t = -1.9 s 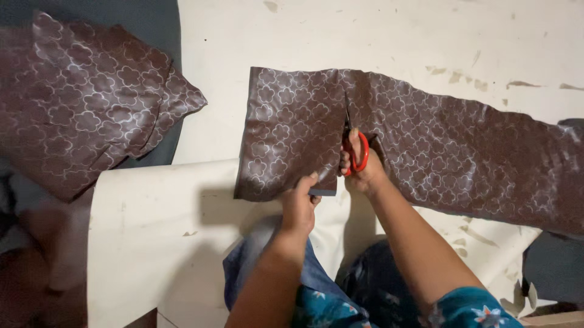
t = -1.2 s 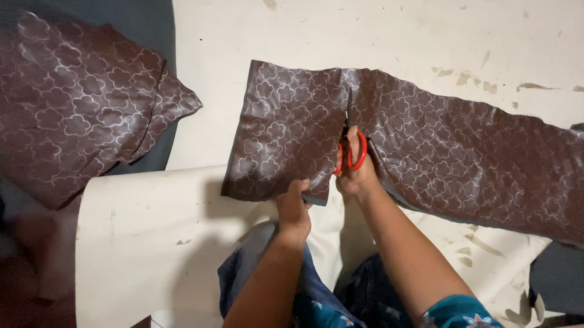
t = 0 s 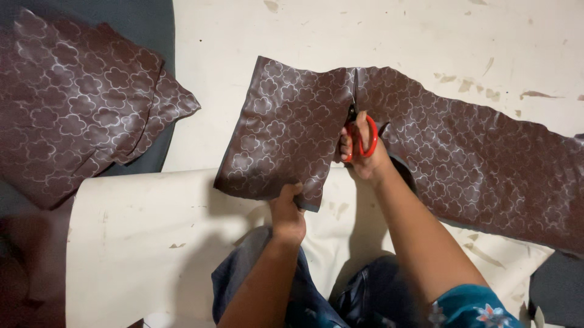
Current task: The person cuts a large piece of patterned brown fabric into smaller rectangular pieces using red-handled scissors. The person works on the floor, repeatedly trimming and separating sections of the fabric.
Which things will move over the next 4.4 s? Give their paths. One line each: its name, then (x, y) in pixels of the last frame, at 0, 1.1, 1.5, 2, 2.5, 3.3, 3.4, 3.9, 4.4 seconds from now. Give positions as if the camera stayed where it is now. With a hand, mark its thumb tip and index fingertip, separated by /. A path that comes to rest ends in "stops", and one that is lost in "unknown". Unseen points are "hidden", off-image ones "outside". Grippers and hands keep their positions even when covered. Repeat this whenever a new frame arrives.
red-handled scissors: (354, 124) (362, 115) (361, 114) (359, 106) (400, 191) (368, 172) (368, 172) (369, 176) (386, 164)
long strip of patterned brown fabric: (470, 162) (471, 164) (473, 164) (488, 160) (488, 160) (488, 160) (488, 160) (517, 158) (530, 127)
rectangular patterned brown fabric piece: (283, 133) (287, 135) (288, 135) (280, 126) (273, 118) (64, 87) (124, 68) stops
left hand: (297, 187)/(292, 177) (298, 186)/(296, 179) (299, 188)/(294, 180) (299, 179)/(302, 183) (299, 170)/(299, 164) (47, 150)/(25, 149) (103, 143)/(79, 146) (334, 146)/(318, 140) (263, 94)/(257, 97)
right hand: (365, 104)/(342, 131) (370, 94)/(347, 122) (367, 94)/(348, 121) (356, 91)/(344, 113) (394, 179)/(394, 190) (354, 173)/(367, 177) (353, 170)/(370, 175) (357, 169)/(368, 176) (379, 169)/(384, 168)

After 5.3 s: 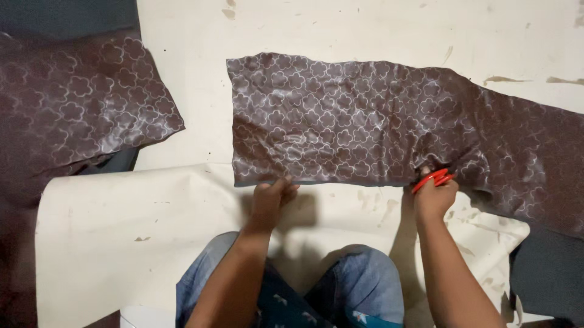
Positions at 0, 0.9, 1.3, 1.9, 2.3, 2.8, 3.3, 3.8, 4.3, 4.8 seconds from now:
red-handled scissors: (432, 179) (320, 199) (322, 198) (325, 203) (322, 196) (322, 190) (324, 175) (327, 175) (329, 161) (328, 144)
long strip of patterned brown fabric: (411, 128) (403, 123) (399, 125) (397, 125) (396, 126) (392, 128) (392, 127) (388, 127) stops
rectangular patterned brown fabric piece: hidden (280, 103) (282, 107) (284, 109) (284, 110) (282, 112) stops
left hand: (287, 175)/(291, 182) (305, 156)/(309, 165) (310, 162)/(314, 169) (312, 165)/(316, 174) (310, 164)/(311, 174) (307, 165)/(308, 175) (307, 165)/(310, 175) (306, 165)/(311, 172) (308, 165)/(311, 167) (306, 167)/(309, 163)
right hand: (427, 162)/(437, 171) (321, 193)/(306, 210) (324, 190)/(309, 208) (330, 195)/(313, 215) (323, 188)/(309, 205) (322, 180)/(305, 192) (324, 167)/(311, 188) (324, 167)/(314, 186) (326, 154)/(323, 172) (326, 130)/(316, 145)

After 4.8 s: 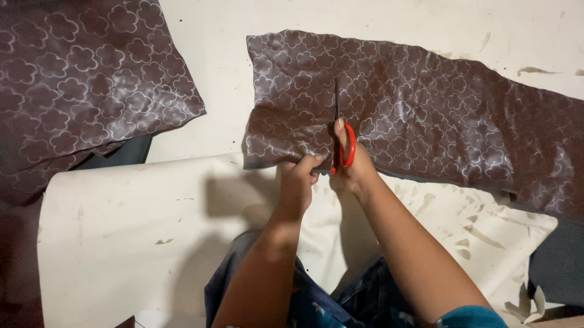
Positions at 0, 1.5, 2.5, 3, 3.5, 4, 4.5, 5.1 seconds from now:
red-handled scissors: (340, 132) (352, 111) (346, 114) (352, 101) (357, 97) (354, 100) (359, 84) (357, 85)
long strip of patterned brown fabric: (420, 114) (449, 122) (448, 125) (450, 126) (454, 126) (451, 128) stops
rectangular patterned brown fabric piece: (292, 100) (299, 105) (298, 106) (303, 108) stops
left hand: (317, 157)/(319, 152) (320, 163)/(320, 160) (321, 164)/(320, 160) (321, 166)/(320, 159) (324, 169)/(323, 164) (322, 170)/(320, 162) (319, 171)/(315, 162) (318, 172)/(314, 165)
right hand: (341, 117)/(327, 133) (353, 100)/(326, 111) (349, 101)/(317, 107) (354, 89)/(327, 96) (363, 87)/(325, 90) (360, 90)/(326, 95) (363, 71)/(327, 73) (364, 70)/(326, 76)

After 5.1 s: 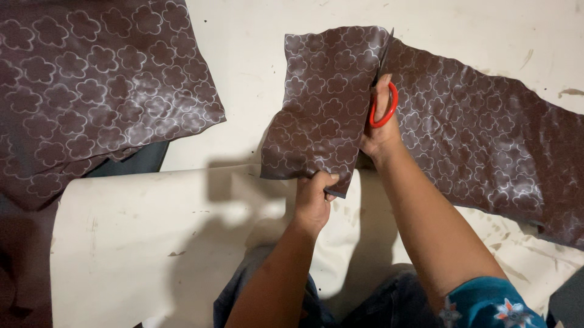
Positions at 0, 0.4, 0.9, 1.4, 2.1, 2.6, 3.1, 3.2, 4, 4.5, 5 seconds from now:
red-handled scissors: (381, 87) (384, 85) (387, 189) (364, 172) (359, 174) (375, 169) (352, 205) (349, 209) (342, 198) (343, 203) (347, 195)
long strip of patterned brown fabric: (479, 143) (487, 140) (487, 140) (487, 140) (487, 140) (517, 153) (489, 140) (487, 141) (469, 139) stops
rectangular patterned brown fabric piece: (325, 109) (318, 108) (300, 83) (205, 5) (125, 61) stops
left hand: (333, 176)/(329, 167) (327, 172)/(321, 164) (311, 144)/(308, 158) (156, 37)/(147, 27) (309, 129)/(301, 122) (302, 115)/(300, 114) (333, 134)/(322, 143) (333, 138)/(322, 144) (334, 149)/(331, 157) (336, 152)/(334, 160) (332, 155)/(339, 158)
right hand: (393, 73)/(349, 75) (389, 63)/(371, 91) (371, 192)/(396, 173) (353, 187)/(373, 162) (347, 186)/(367, 164) (368, 171)/(373, 159) (363, 198)/(331, 208) (360, 202)/(328, 216) (347, 191)/(325, 203) (346, 196)/(327, 212) (350, 186)/(333, 205)

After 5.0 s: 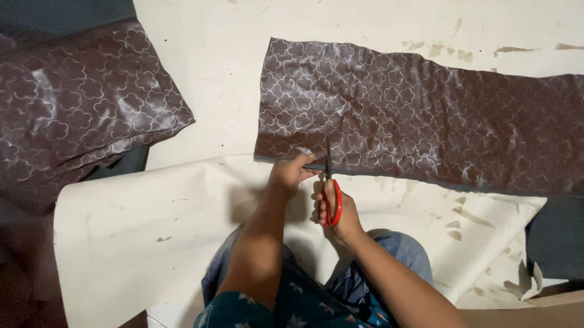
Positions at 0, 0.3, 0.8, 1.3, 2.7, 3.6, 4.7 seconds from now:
red-handled scissors: (329, 187) (329, 180) (330, 179) (330, 169) (335, 143) (334, 131) (338, 112)
long strip of patterned brown fabric: (422, 118) (420, 118) (420, 118) (421, 119) (429, 121) (439, 124) (445, 126)
left hand: (310, 152)/(318, 155) (310, 152)/(318, 155) (308, 152)/(317, 156) (309, 153)/(315, 160) (311, 155)/(316, 158) (308, 162)/(321, 152) (310, 166)/(315, 157)
right hand: (330, 178)/(318, 198) (329, 171)/(317, 191) (330, 169)/(320, 190) (328, 157)/(316, 179) (333, 129)/(327, 152) (330, 118)/(324, 137) (334, 95)/(329, 116)

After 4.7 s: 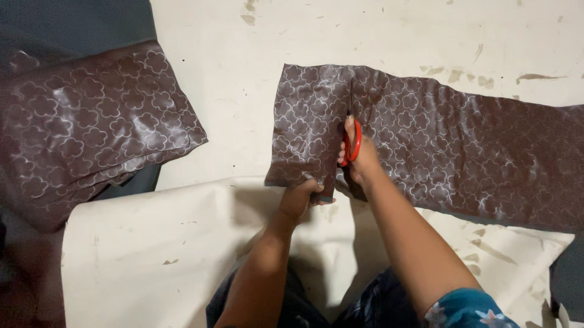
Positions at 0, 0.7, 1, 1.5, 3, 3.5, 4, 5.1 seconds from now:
red-handled scissors: (351, 129) (349, 123) (359, 107) (364, 102) (383, 158) (374, 156) (373, 155) (410, 142)
long strip of patterned brown fabric: (465, 154) (461, 154) (463, 153) (466, 153) (462, 157) (462, 157) (462, 157) (447, 104)
rectangular patterned brown fabric piece: (309, 129) (309, 130) (314, 131) (316, 134) (309, 127) (217, 84) (111, 115) (111, 115)
left hand: (321, 182)/(326, 173) (321, 183)/(327, 181) (321, 187)/(327, 185) (319, 192)/(325, 184) (321, 174)/(323, 171) (175, 122)/(161, 122) (238, 154)/(241, 145) (315, 169)/(309, 144)
right hand: (348, 113)/(342, 133) (347, 104)/(340, 126) (360, 87)/(343, 108) (371, 87)/(353, 97) (378, 165)/(392, 152) (372, 169)/(384, 155) (368, 168)/(382, 152) (407, 151)/(420, 137)

